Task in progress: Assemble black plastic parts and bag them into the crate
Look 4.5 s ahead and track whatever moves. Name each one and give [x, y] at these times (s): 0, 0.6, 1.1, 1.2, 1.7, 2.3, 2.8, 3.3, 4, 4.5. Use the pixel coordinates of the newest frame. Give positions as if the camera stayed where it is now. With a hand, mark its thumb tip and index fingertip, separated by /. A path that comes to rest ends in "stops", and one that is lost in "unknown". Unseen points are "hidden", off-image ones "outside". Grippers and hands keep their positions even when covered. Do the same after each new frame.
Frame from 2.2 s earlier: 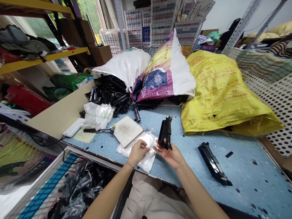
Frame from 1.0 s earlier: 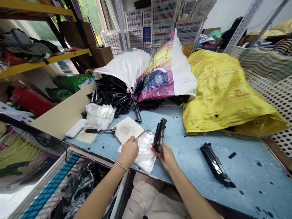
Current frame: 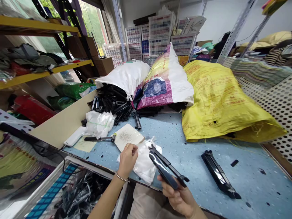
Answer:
black plastic part assembly: [167, 167] [155, 161] [154, 163] [161, 162] [149, 161] hidden hidden hidden hidden hidden
black plastic part assembly: [220, 175] [220, 175] [220, 175] [220, 175] [220, 175] [196, 168] [191, 183] [152, 156] [154, 158] [167, 162]
small clear plastic bag: hidden [143, 149] [148, 152] [152, 151] [150, 157] hidden hidden hidden hidden hidden
left hand: [135, 152]/[137, 152] [137, 158]/[147, 145] [146, 176]/[158, 156] [147, 177]/[158, 157] [146, 203]/[163, 188] [113, 180]/[115, 181] [147, 161]/[145, 163] [148, 157]/[144, 160] [144, 155]/[142, 159] [143, 168]/[144, 169]
right hand: [172, 178]/[162, 179] [160, 168]/[151, 168] [158, 168]/[154, 170] [163, 170]/[157, 171] [154, 191]/[149, 183] [192, 173]/[183, 173] [197, 185]/[195, 181] [152, 160]/[148, 162] [155, 161]/[151, 164] [167, 169]/[163, 169]

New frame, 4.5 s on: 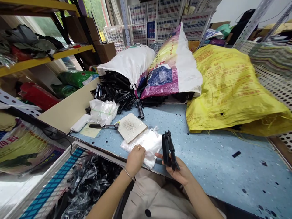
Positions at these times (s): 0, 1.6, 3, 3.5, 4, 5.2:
black plastic part assembly: [169, 150] [158, 161] [93, 180] hidden hidden hidden
black plastic part assembly: [140, 109] [140, 109] [140, 109] [140, 109] [151, 117] [165, 129]
small clear plastic bag: hidden [144, 147] [97, 178] hidden hidden hidden
left hand: [145, 154]/[146, 156] [139, 150]/[145, 137] [105, 176]/[103, 174] [155, 123]/[155, 115] [154, 114]/[151, 110] unknown
right hand: [168, 156]/[164, 156] [162, 166]/[153, 169] unknown

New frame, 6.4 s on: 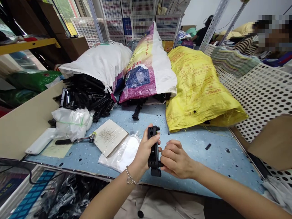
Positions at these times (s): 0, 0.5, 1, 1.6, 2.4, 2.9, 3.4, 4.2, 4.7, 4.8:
black plastic part assembly: [154, 151] [160, 146] [177, 157] stops
black plastic part assembly: [137, 111] [137, 111] [149, 112] [167, 141] [163, 151] [166, 159] stops
black plastic part assembly: hidden hidden hidden hidden hidden [152, 124] [151, 138] [156, 156] [163, 165] [163, 165]
black plastic part assembly: hidden hidden hidden hidden hidden [162, 103] [162, 103] [157, 112] [158, 138] [156, 138]
left hand: [158, 135]/[152, 126] [161, 139]/[153, 130] [149, 122]/[146, 116] [163, 157]/[163, 133] [161, 155]/[155, 148] [147, 117]/[152, 119] [154, 126]/[153, 131] [154, 143]/[149, 134] [160, 140]/[151, 127] [157, 139]/[148, 126]
right hand: [163, 169]/[161, 163] [166, 155]/[173, 164] [177, 147]/[177, 151] [175, 134]/[173, 137] [158, 96]/[160, 96] [161, 135]/[158, 131] [160, 135]/[158, 140] [159, 120]/[157, 110] [162, 127]/[161, 131] [161, 127]/[158, 135]

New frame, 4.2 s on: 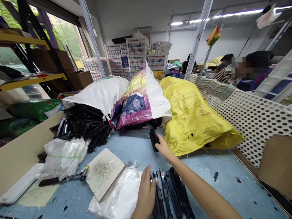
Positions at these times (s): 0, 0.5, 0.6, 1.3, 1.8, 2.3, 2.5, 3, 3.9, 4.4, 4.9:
black plastic part assembly: [169, 195] [169, 195] [169, 195] [169, 195] [169, 195] [169, 195] [169, 195] [195, 195] [195, 201] stops
black plastic part assembly: [157, 196] [164, 213] [164, 213] [164, 213] [164, 213] [164, 213] [164, 213] [175, 195] [176, 213] stops
black plastic part assembly: [155, 139] [155, 175] [153, 176] [141, 199] [163, 207] stops
black plastic part assembly: hidden hidden hidden hidden [158, 127] [156, 189] [154, 189] [146, 197] [164, 196] [153, 182] [141, 170]
left hand: [154, 176]/[148, 164] [159, 174]/[149, 157] [156, 173]/[146, 156] [144, 182]/[142, 173] [152, 175]/[146, 165] [162, 174]/[160, 172] [157, 172]/[157, 170] [149, 183]/[147, 181] [137, 203]/[138, 202] [128, 193]/[126, 201] [122, 191]/[128, 182]
right hand: [157, 146]/[155, 135] [161, 158]/[160, 162] [159, 158]/[157, 168] [156, 156]/[156, 159] [153, 133]/[152, 135] [164, 166]/[161, 163] [159, 168]/[158, 168] [170, 195]/[170, 190] outside/[169, 197] [156, 200]/[152, 195] [140, 180]/[139, 180]

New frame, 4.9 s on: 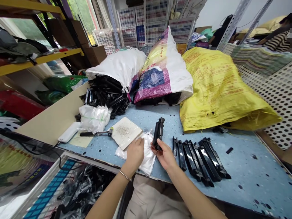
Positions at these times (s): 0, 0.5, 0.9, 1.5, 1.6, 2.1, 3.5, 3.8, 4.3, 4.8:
black plastic part assembly: [194, 162] [194, 162] [194, 162] [194, 162] [194, 162] [194, 162] [194, 162] [191, 162] [174, 151] [159, 136]
black plastic part assembly: [179, 154] [179, 154] [179, 154] [173, 156] [173, 156] [173, 147] [95, 194] hidden hidden hidden
black plastic part assembly: [158, 134] [155, 159] [152, 150] hidden hidden hidden hidden hidden hidden hidden
small clear plastic bag: hidden [143, 145] [152, 148] hidden hidden hidden hidden hidden hidden hidden
left hand: [141, 147]/[146, 142] [139, 151]/[144, 136] [150, 179]/[161, 160] [106, 186]/[109, 186] [124, 173]/[125, 174] [148, 150]/[145, 155] [90, 213]/[102, 207] [83, 189]/[83, 191] [150, 153]/[148, 155] [148, 153]/[145, 154]
right hand: [157, 140]/[156, 141] [163, 161]/[155, 170] [156, 165]/[151, 163] [181, 163]/[180, 155] [182, 162]/[180, 154] [174, 156]/[170, 156] [176, 165]/[167, 157] [189, 150]/[179, 150] [181, 155]/[175, 149] [161, 144]/[160, 144]

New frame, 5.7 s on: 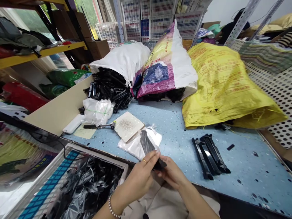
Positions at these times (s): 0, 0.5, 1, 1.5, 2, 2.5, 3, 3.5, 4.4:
black plastic part assembly: [217, 153] [217, 153] [217, 153] [217, 153] [217, 153] [217, 153] [217, 153] [190, 151] [169, 133]
black plastic part assembly: [204, 158] [204, 158] [203, 158] [185, 153] [161, 133] [157, 159] [112, 169] hidden hidden
black plastic part assembly: [152, 151] [119, 165] hidden hidden hidden hidden hidden hidden hidden
small clear plastic bag: [149, 145] [120, 160] hidden hidden hidden hidden hidden hidden hidden
small clear plastic bag: hidden hidden hidden hidden hidden [145, 143] [112, 164] hidden hidden
left hand: [145, 172]/[158, 152] [111, 186]/[124, 177] [106, 161]/[108, 162] [151, 145]/[147, 148] [149, 146]/[144, 145] [137, 148]/[146, 136] [114, 183]/[119, 181] unknown
right hand: [158, 160]/[155, 161] [154, 170]/[149, 161] [209, 163]/[210, 162] [186, 158]/[182, 156] [161, 136]/[160, 138] [161, 162]/[153, 166] [173, 166]/[167, 157] [200, 161]/[189, 159] [171, 142]/[169, 143]

